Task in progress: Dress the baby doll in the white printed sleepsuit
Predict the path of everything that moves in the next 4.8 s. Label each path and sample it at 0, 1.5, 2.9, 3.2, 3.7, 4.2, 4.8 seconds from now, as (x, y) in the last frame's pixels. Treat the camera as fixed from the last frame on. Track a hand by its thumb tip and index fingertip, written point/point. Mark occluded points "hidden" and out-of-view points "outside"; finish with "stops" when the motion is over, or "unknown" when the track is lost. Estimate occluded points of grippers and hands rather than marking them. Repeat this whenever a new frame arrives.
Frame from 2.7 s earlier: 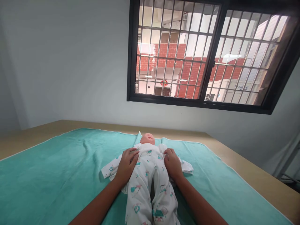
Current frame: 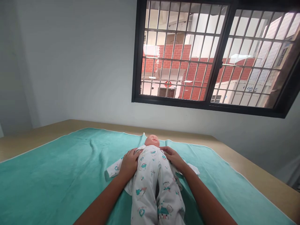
left hand: (138, 157)/(144, 150) (138, 160)/(144, 150) (140, 165)/(143, 151) (141, 165)/(143, 151) (140, 161)/(143, 150) (140, 163)/(142, 149) (137, 160)/(141, 150)
right hand: (163, 154)/(160, 150) (163, 151)/(159, 149) (167, 168)/(165, 165) (166, 163)/(163, 162) (167, 160)/(163, 157) (164, 162)/(162, 156) (165, 160)/(163, 155)

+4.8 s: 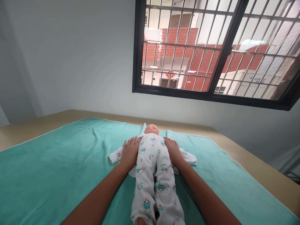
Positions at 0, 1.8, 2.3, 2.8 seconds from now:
white printed sleepsuit pants: (154, 169) (149, 178) (148, 179) (153, 181)

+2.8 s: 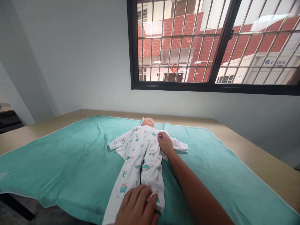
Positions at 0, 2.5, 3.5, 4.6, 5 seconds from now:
white printed sleepsuit pants: (142, 162) (140, 154) (139, 152) (147, 152) (147, 154)
left hand: (152, 207)/(156, 197) (124, 154)/(130, 151) unknown
right hand: (160, 137)/(158, 136) (144, 125)/(143, 125) (154, 164)/(149, 157) (153, 163)/(149, 160) (161, 159)/(160, 160)

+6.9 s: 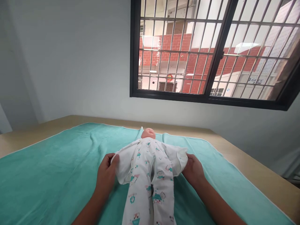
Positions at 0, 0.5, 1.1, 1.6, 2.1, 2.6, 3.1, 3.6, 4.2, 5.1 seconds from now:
white printed sleepsuit top: (148, 146) (150, 152) (156, 153) (155, 153) (150, 157) (148, 155) (151, 154) (150, 151) stops
left hand: (119, 154)/(119, 157) (152, 162)/(152, 166) (156, 162)/(157, 160) (155, 166)/(153, 166) (142, 138)/(141, 138) (143, 135)/(144, 136) (149, 134)/(149, 137) (149, 138)/(150, 140) (151, 134)/(151, 139) (151, 135)/(151, 139)
right hand: (186, 154)/(180, 151) (158, 173)/(155, 160) (175, 153)/(170, 155) (168, 160)/(163, 155) (163, 152)/(159, 149) (154, 137)/(155, 141) (150, 132)/(152, 139) (151, 135)/(153, 139) stops

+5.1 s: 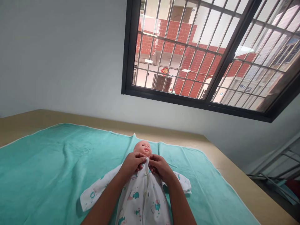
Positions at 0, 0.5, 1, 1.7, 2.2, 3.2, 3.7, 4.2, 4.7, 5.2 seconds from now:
white printed sleepsuit top: (143, 184) (143, 186) (144, 185) (143, 186) (143, 188) (142, 186) (143, 186) (143, 186) (143, 186) (141, 172)
left hand: (147, 157)/(147, 160) (146, 158)/(148, 153) (146, 158)/(146, 154) (143, 176)/(144, 175) (145, 176)/(145, 177) (147, 172)/(145, 173) (147, 172)/(147, 169) (148, 173)/(148, 168) (142, 180)/(142, 179) (148, 194)/(143, 198)
right hand: (148, 160)/(148, 162) (145, 161)/(148, 162) (147, 159)/(149, 161) (148, 178)/(150, 178) (149, 184)/(152, 180) (148, 167)/(150, 174) (153, 178)/(151, 177) (148, 174)/(150, 176) (152, 178)/(154, 181) (155, 200)/(153, 202)

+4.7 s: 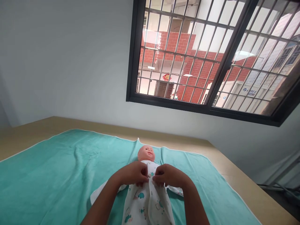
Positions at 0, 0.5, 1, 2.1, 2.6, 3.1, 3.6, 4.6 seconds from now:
white printed sleepsuit top: (147, 187) (145, 174) (147, 180) stops
left hand: (146, 182)/(146, 181) (151, 194)/(147, 198) (152, 193)/(148, 198) (152, 197)/(147, 196) (150, 197)/(145, 194) (149, 196)/(146, 194) (149, 197)/(146, 194) (149, 199)/(145, 196)
right hand: (155, 180)/(157, 183) (158, 201)/(157, 203) (158, 202)/(158, 207) (153, 198)/(153, 201) (153, 196)/(153, 199) (150, 199)/(150, 198) (154, 197)/(150, 195) (152, 197)/(152, 198)

